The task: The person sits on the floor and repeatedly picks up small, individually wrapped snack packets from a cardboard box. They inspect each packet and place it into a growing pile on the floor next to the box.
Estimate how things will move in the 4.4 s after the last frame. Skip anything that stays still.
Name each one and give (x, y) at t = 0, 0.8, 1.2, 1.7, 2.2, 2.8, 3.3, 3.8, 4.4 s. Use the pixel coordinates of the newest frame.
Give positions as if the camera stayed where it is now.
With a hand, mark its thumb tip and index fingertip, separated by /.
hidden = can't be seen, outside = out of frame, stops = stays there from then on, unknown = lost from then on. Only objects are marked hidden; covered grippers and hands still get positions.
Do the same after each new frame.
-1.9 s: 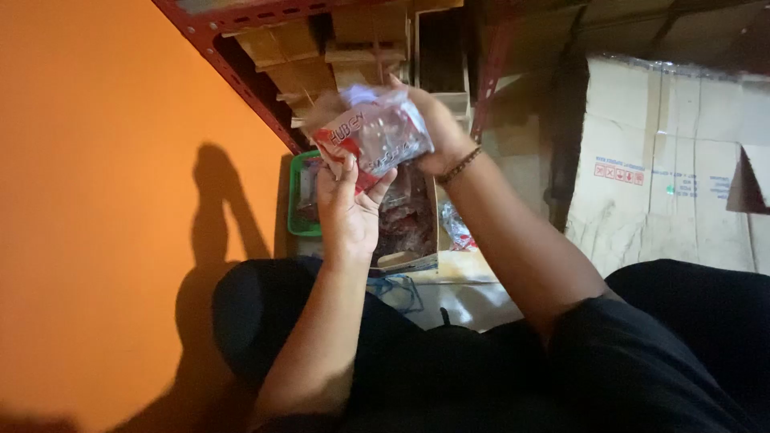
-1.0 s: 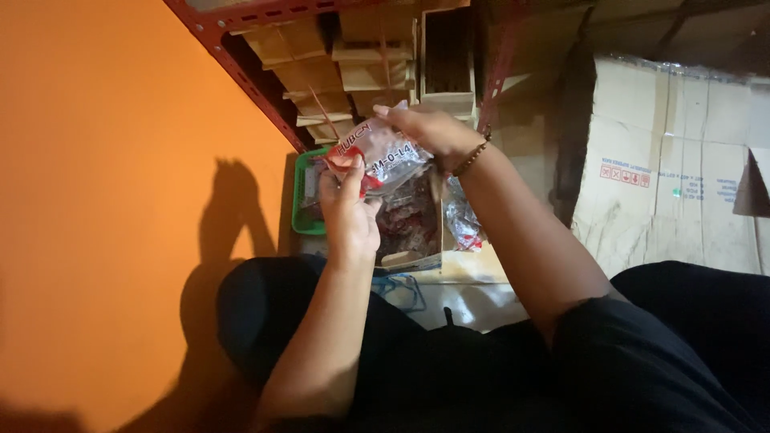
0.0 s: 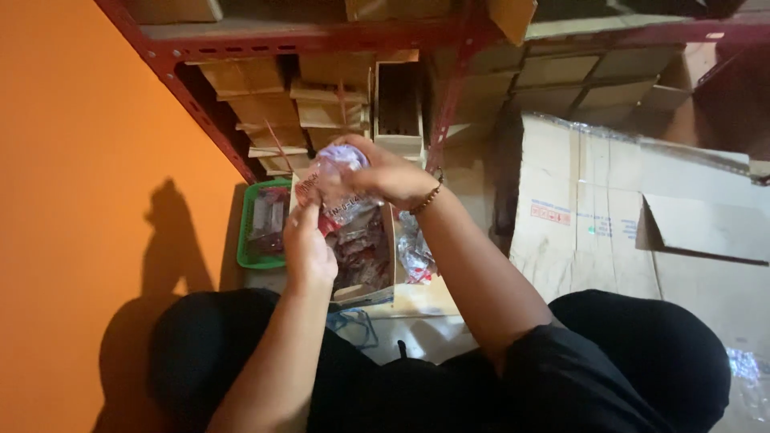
clear and red plastic packet: (340, 195) (351, 245) (360, 293) (370, 279) (353, 249) (357, 255) (427, 229) (413, 230) (424, 251)
purple and pink cloth: (343, 159) (333, 225) (364, 257) (368, 224) (407, 247) (424, 292) (469, 258) (451, 253) (461, 268)
left hand: (317, 188)/(320, 198) (333, 215)/(362, 210) (359, 218)/(398, 230) (342, 218)/(375, 214) (299, 226)/(337, 222) (314, 202)/(362, 178) (375, 230)/(368, 238) (362, 285)/(355, 283) (355, 274)/(344, 274)
right hand: (339, 189)/(326, 153) (340, 277)/(310, 249) (397, 304)/(359, 289) (383, 252)/(355, 237) (379, 324)/(408, 284) (391, 271)/(386, 273) (446, 252)/(455, 249) (441, 261)/(442, 263) (438, 274)/(439, 270)

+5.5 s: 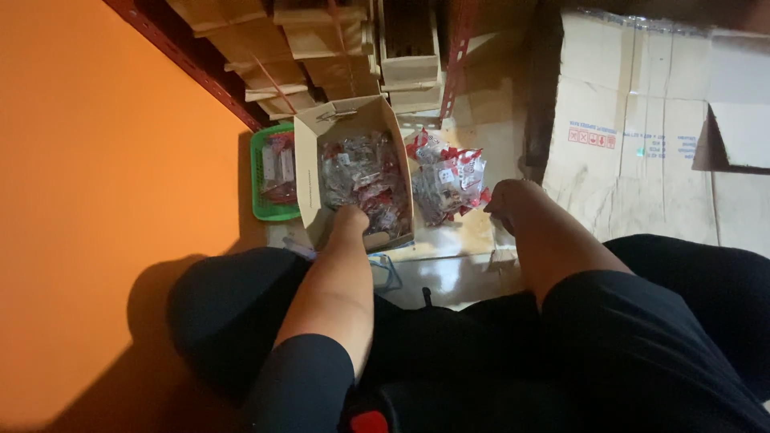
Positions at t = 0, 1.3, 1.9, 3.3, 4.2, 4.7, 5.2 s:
clear and red plastic packet: (375, 213) (389, 164) (398, 172) (381, 156) (378, 149) (414, 144) (405, 138)
purple and pink cloth: (498, 216) hidden (447, 154) (395, 144) (388, 166) (463, 101) (480, 136)
left hand: (357, 215)/(355, 217) (339, 153)/(342, 152) (343, 152)/(362, 150) (400, 181)/(388, 128) (401, 180)/(402, 154) (400, 174)/(374, 121) (408, 171)/(392, 130)
right hand: (495, 215)/(502, 214) (398, 130)/(395, 151) (402, 166)/(391, 156) (417, 171)/(388, 128) (405, 198)/(365, 184) (464, 91)/(453, 105) (442, 131)/(454, 144)

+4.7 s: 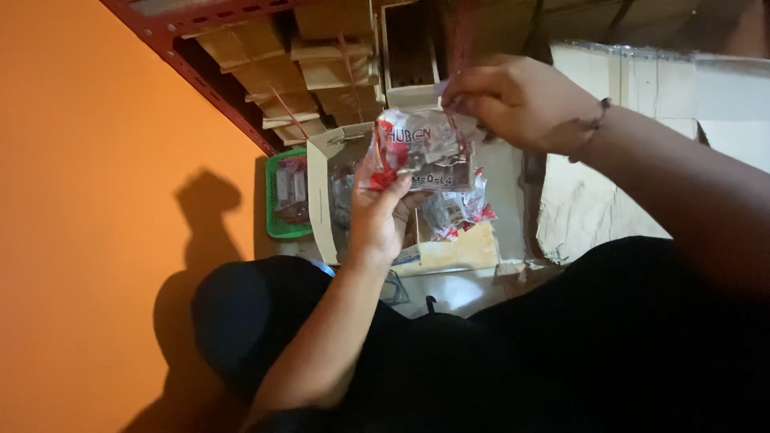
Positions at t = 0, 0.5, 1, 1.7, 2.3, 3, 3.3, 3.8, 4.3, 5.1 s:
clear and red plastic packet: (421, 150) (413, 146) (376, 160) (373, 181) (403, 154) (396, 147) (414, 147) (409, 139) (396, 139) (414, 162)
purple and pink cloth: (463, 111) (481, 142) (398, 158) (413, 166) (442, 146) (413, 147) (395, 200) (418, 121) (391, 183) (424, 121)
left hand: (409, 179)/(384, 132) (416, 175)/(400, 141) (396, 185)/(376, 145) (363, 167)/(371, 163) (387, 167)/(390, 150) (358, 167)/(407, 147) (331, 158)/(387, 158) (418, 184)/(415, 155) (376, 168)/(384, 141) (382, 166)/(393, 139)
right hand: (464, 102)/(455, 115) (446, 138)/(458, 150) (392, 191)/(382, 189) (418, 208)/(401, 188) (428, 157)/(420, 137) (425, 192)/(392, 144) (429, 243)/(381, 225) (421, 147)/(411, 121) (414, 216)/(381, 200) (414, 137)/(410, 117)

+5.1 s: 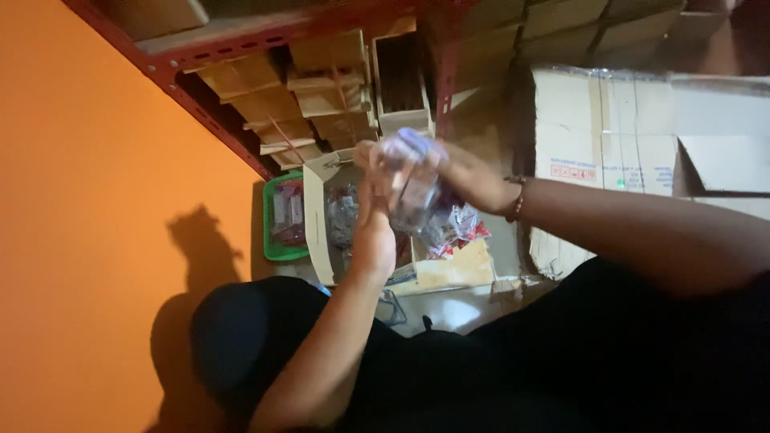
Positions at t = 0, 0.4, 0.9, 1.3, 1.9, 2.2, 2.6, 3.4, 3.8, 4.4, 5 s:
clear and red plastic packet: (407, 186) (395, 195) (406, 216) (403, 204) (384, 188) (410, 180) (378, 207) (400, 209) (371, 206) (394, 219) (439, 227)
purple and pink cloth: (416, 149) (395, 201) (404, 210) (412, 184) (420, 174) (412, 185) (392, 239) (398, 166) (398, 196) (438, 218) (485, 222)
left hand: (377, 190)/(387, 165) (358, 179)/(391, 176) (371, 189)/(411, 185) (388, 188)/(411, 180) (366, 183)/(378, 162) (370, 180)/(401, 169) (364, 174)/(395, 168) (374, 191)/(392, 171) (342, 195)/(361, 188) (363, 194)/(382, 197) (386, 197)/(400, 211)
right hand: (407, 164)/(403, 146) (415, 230)/(388, 204) (413, 235)/(390, 205) (410, 180)/(406, 165) (393, 216)/(398, 181) (422, 208)/(414, 176) (409, 246)/(381, 226) (428, 192)/(382, 149) (422, 215)/(408, 206) (444, 245)/(416, 205) (473, 222)/(493, 220)

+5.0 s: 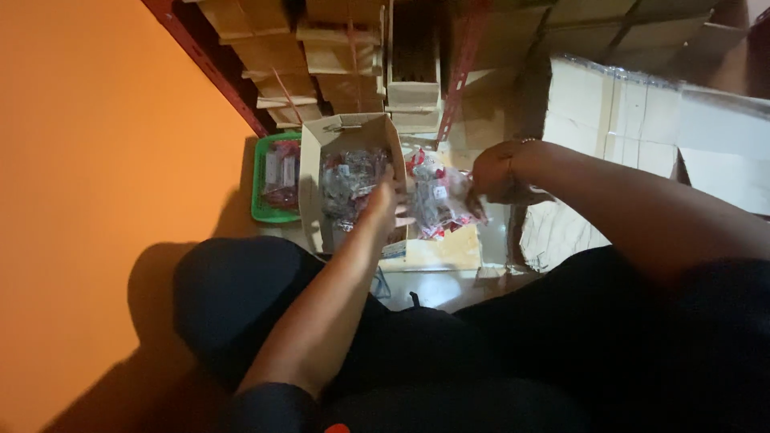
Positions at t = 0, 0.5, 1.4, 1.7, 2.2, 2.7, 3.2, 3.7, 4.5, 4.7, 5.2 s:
clear and red plastic packet: (443, 198) (432, 194) (456, 188) stops
clear and red plastic packet: hidden hidden hidden hidden hidden hidden (346, 190) (343, 186) (399, 155) (392, 156) (355, 180)
purple and pink cloth: (487, 198) (473, 190) (426, 230) (422, 233) (424, 228) (425, 230) (426, 231) (423, 230) (407, 175) (402, 171) (377, 195)
left hand: (387, 164)/(400, 181) (401, 237)/(392, 241) (364, 209)/(350, 204) (353, 199)/(339, 199) (349, 196)/(346, 194) (354, 201)/(342, 197) (344, 197)/(339, 198) (352, 197)/(346, 194) (399, 162)/(400, 142) (396, 169)/(398, 144) (344, 143)/(347, 142)
right hand: (476, 197)/(495, 198) (469, 196)/(468, 193) (424, 224)/(430, 229) (426, 223)/(432, 230) (428, 222)/(433, 229) (427, 221)/(432, 230) (428, 226)/(433, 231) (427, 224)/(432, 229) (393, 193)/(417, 136) (382, 177)/(401, 133) (353, 181)/(354, 179)

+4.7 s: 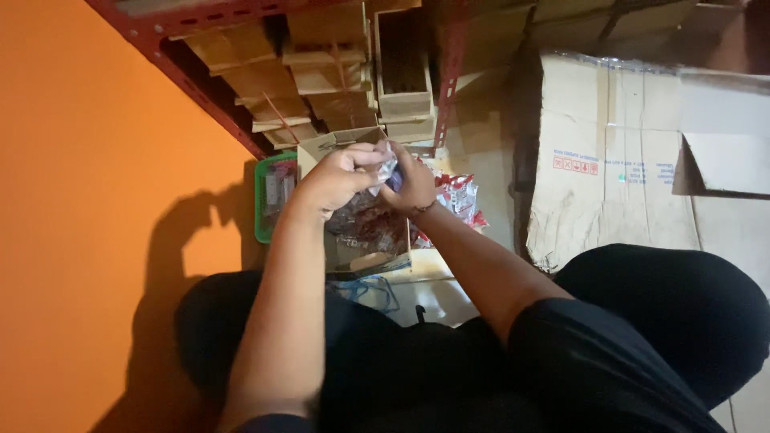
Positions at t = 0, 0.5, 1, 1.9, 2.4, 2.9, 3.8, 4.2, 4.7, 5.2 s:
clear and red plastic packet: (381, 166) (346, 193) (383, 222) (391, 257) (397, 262) (406, 270) (428, 204) (396, 215) (372, 212) (383, 250)
purple and pink cloth: (395, 179) (371, 205) (442, 230) (381, 235) (385, 260) (390, 228) (454, 156) (369, 181) (352, 272) (362, 203)
left hand: (384, 181)/(385, 155) (331, 159)/(335, 156) (371, 205)/(367, 202) (366, 228)/(396, 211) (348, 214)/(401, 210) (367, 227)/(419, 226) (428, 228)/(416, 215) (397, 225)/(420, 213) (372, 225)/(412, 208) (341, 206)/(393, 196)
right hand: (375, 186)/(390, 141) (345, 195)/(347, 191) (401, 206)/(412, 207) (410, 271)/(376, 216) (411, 295)/(368, 276) (399, 249)/(379, 222) (450, 144)/(439, 151) (398, 180)/(357, 147) (380, 289)/(346, 280) (380, 234)/(356, 195)

